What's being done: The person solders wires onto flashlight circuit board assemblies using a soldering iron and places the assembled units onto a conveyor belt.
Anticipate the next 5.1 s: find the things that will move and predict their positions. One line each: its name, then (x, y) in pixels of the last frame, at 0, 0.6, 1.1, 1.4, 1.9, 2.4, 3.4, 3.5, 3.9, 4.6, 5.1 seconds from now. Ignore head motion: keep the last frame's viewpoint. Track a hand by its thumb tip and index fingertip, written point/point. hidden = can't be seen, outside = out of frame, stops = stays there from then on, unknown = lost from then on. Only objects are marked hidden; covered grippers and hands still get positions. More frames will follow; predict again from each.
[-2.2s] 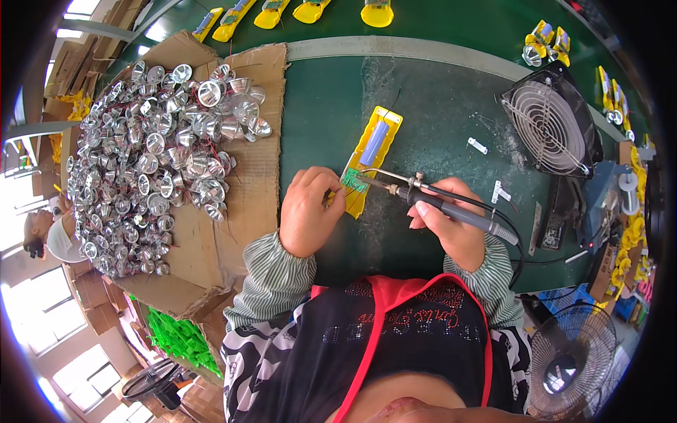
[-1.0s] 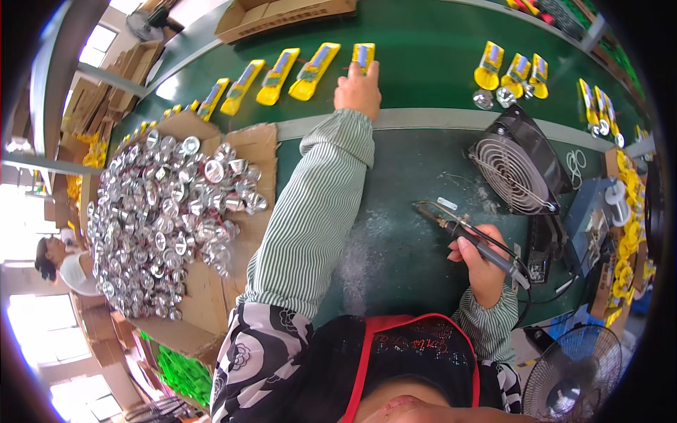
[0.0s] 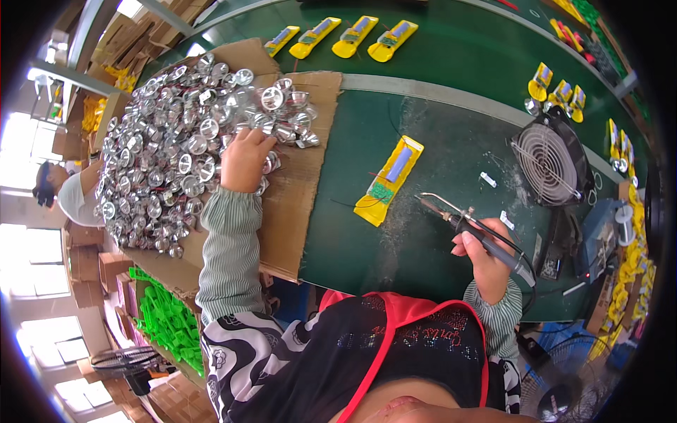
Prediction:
soldering iron: (481, 237) (457, 228) (452, 226) (458, 225) (460, 229) (457, 225) (459, 223) (466, 225) (492, 225) (509, 221) (497, 223)
yellow flashlight housing: (388, 181) (395, 177) (396, 176) (396, 175) (395, 176) (397, 175) (398, 172) (398, 171) (416, 160) (537, 82) (537, 82)
yellow flashlight housing: (392, 40) (392, 40) (392, 40) (392, 40) (392, 40) (392, 40) (392, 40) (392, 40) (392, 40) (434, 45) (397, 169)
silver reflector cup: hidden hidden hidden hidden (361, 201) (356, 195) hidden hidden hidden (529, 101) (529, 101)
left hand: (264, 150)/(273, 138) (369, 204)/(365, 202) (368, 206)/(363, 205) (367, 207)/(363, 205) (365, 208)/(361, 205) (361, 198)/(356, 194) (366, 202)/(363, 200) (367, 202)/(362, 200) (390, 216)/(387, 188) (429, 67)/(434, 38) (387, 219)/(395, 186)
right hand: (467, 235)/(471, 228) (438, 228)/(440, 218) (432, 224)/(433, 216) (438, 224)/(440, 216) (443, 228)/(445, 219) (437, 223)/(440, 213) (440, 220)/(441, 213) (446, 222)/(448, 214) (478, 220)/(481, 212) (496, 212)/(499, 207) (486, 220)/(489, 213)

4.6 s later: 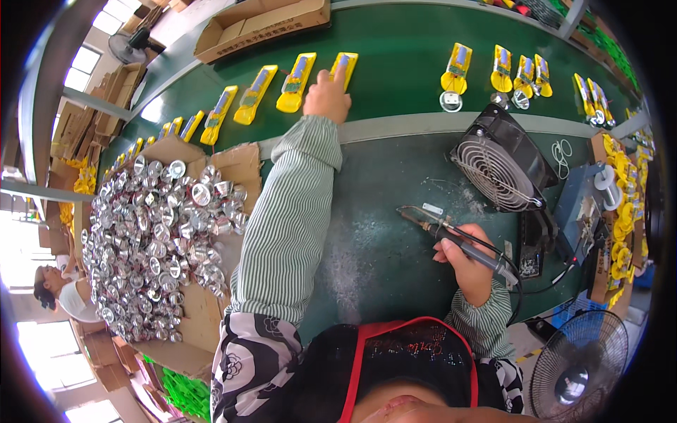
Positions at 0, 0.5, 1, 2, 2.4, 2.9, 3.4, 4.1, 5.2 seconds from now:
soldering iron: (463, 246) (447, 258) (435, 276) (401, 279) (393, 274) (399, 275) (408, 279) (403, 278) (411, 276)
yellow flashlight housing: (340, 76) (322, 243) (326, 248) (332, 243) (331, 242) (330, 243) (327, 246) (327, 247) hidden
left hand: (345, 99)/(341, 65) (337, 279)/(333, 250) (230, 257)/(230, 250) (314, 267)/(311, 265) (314, 269)/(310, 267) (314, 268)/(310, 267) (293, 302)/(279, 281) (312, 272)/(310, 272) unknown
right hand: (446, 243)/(450, 234) (434, 259)/(437, 248) (417, 278)/(422, 266) (380, 284)/(381, 272) (374, 278)/(375, 268) (378, 279)/(379, 268) (387, 282)/(388, 271) (384, 283)/(385, 271) (389, 280)/(391, 271)

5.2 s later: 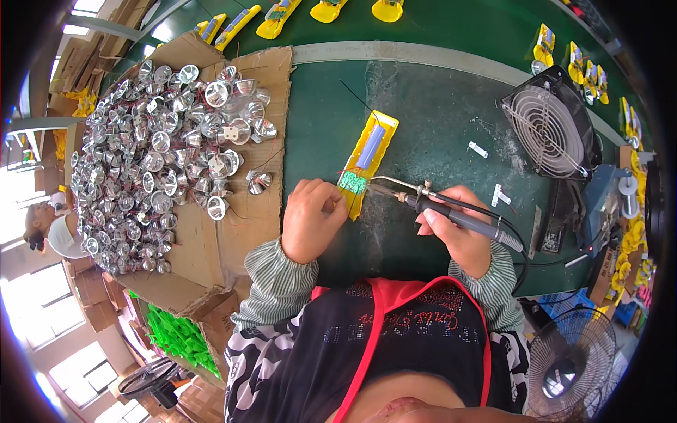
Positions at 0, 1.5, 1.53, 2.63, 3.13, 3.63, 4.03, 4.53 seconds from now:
soldering iron: (453, 215) (508, 206) (508, 206) (451, 223) (439, 215) (449, 218) (448, 222) (442, 220)
yellow flashlight housing: (389, 6) (419, 74) (415, 92) (375, 174) (375, 169) stops
silver reflector cup: (258, 182) (258, 182) (258, 182) (317, 203) (322, 207) (323, 205) (330, 209) hidden
right hand: (429, 215)/(431, 205) (496, 201)/(499, 192) (496, 202)/(499, 193) (432, 225)/(434, 213) (417, 214)/(418, 204) (427, 218)/(427, 207) (425, 223)/(426, 212) (419, 222)/(421, 209)

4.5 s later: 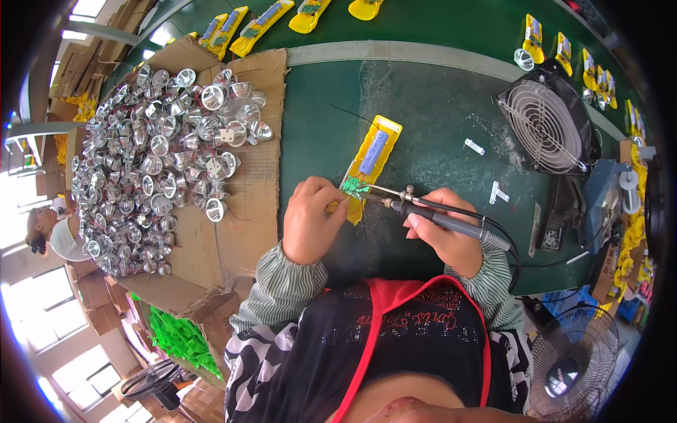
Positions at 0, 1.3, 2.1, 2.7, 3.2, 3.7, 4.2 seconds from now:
soldering iron: (438, 219) (503, 202) (489, 205) (471, 225) (441, 214) (436, 210) (444, 213)
yellow flashlight housing: (368, 168) (543, 38) stops
yellow flashlight housing: (367, 5) outside (370, 166) (368, 170) (372, 166) stops
silver reflector cup: hidden hidden hidden (243, 167) (289, 173) stops
left hand: (343, 204)/(338, 200) (420, 20)/outside (339, 203)/(335, 167) (261, 160)/(257, 155) (341, 188)/(337, 183) stops
right hand: (414, 220)/(416, 208) (486, 192)/(487, 185) (476, 204)/(479, 194) (450, 221)/(454, 211) (418, 213)/(420, 201) (412, 210)/(415, 200) (423, 213)/(426, 202)

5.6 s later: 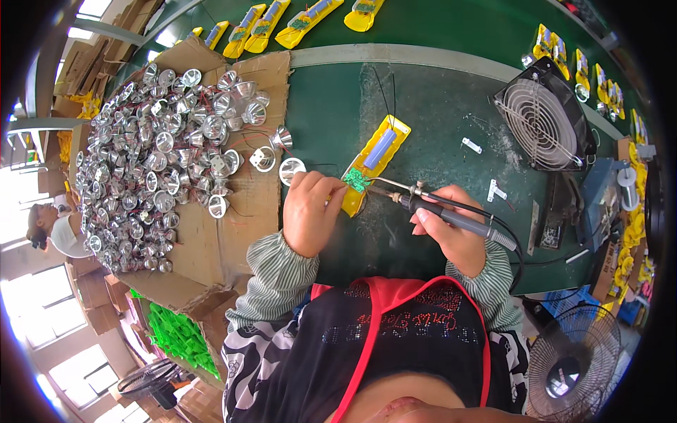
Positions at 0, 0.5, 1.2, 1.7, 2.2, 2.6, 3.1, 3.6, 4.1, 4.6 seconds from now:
soldering iron: (444, 215) (438, 212) (464, 212) (504, 201) (504, 202) (496, 211) (471, 229) (436, 225) (433, 222) (438, 225)
yellow flashlight housing: (373, 164) (374, 159) (381, 161) (532, 35) stops
yellow flashlight housing: (365, 11) (365, 11) (365, 11) (365, 11) (387, 21) (369, 169) (364, 179) stops
silver reflector cup: (292, 171) (292, 171) (293, 170) (484, 62) (522, 50) stops
silver reflector cup: hidden hidden hidden hidden hidden (292, 171) hidden hidden hidden (317, 224)
left hand: (340, 191)/(337, 187) (344, 193)/(342, 189) (352, 211)/(346, 190) (472, 63)/(467, 31) (388, 44)/(386, 9) (359, 218)/(369, 180) (319, 171)/(317, 165) (339, 204)/(334, 200) (340, 205)/(334, 200) (319, 206)/(309, 193)
right hand: (422, 215)/(424, 203) (416, 211)/(418, 201) (445, 213)/(447, 202) (492, 194)/(494, 188) (487, 195)/(490, 187) (479, 205)/(482, 195) (452, 226)/(455, 215) (414, 225)/(415, 214) (411, 224)/(413, 212) unknown

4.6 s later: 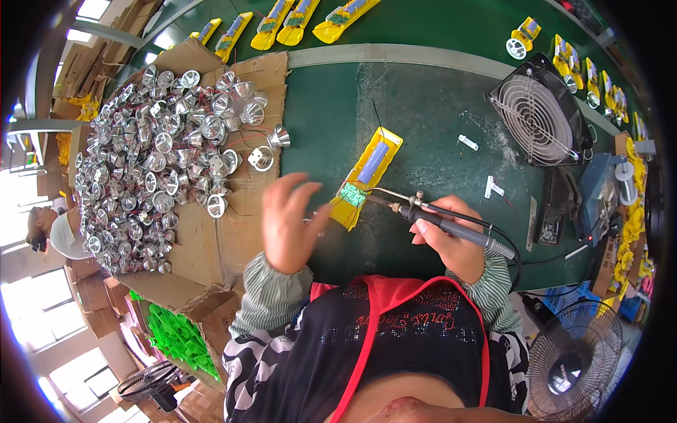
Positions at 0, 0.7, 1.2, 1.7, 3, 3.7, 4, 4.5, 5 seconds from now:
soldering iron: (436, 222) (443, 227) (434, 223) (453, 224) (494, 199) (481, 214) (477, 223) (439, 222) (427, 213)
yellow flashlight housing: (365, 178) (368, 178) (369, 175) (369, 176) (517, 26) stops
yellow flashlight housing: (345, 17) (345, 17) (345, 17) (345, 17) (379, 16) (359, 176) (359, 176) (364, 174) (364, 170)
silver reflector cup: (315, 222) (324, 227) hidden hidden (503, 36) stops
left hand: (318, 204)/(307, 191) (332, 208)/(330, 202) (342, 209)/(337, 205) (341, 207)/(336, 206) (374, 35)/(371, 4) (264, 152)/(253, 146) (257, 127)/(263, 120) (334, 198)/(331, 195) (337, 199)/(333, 197)

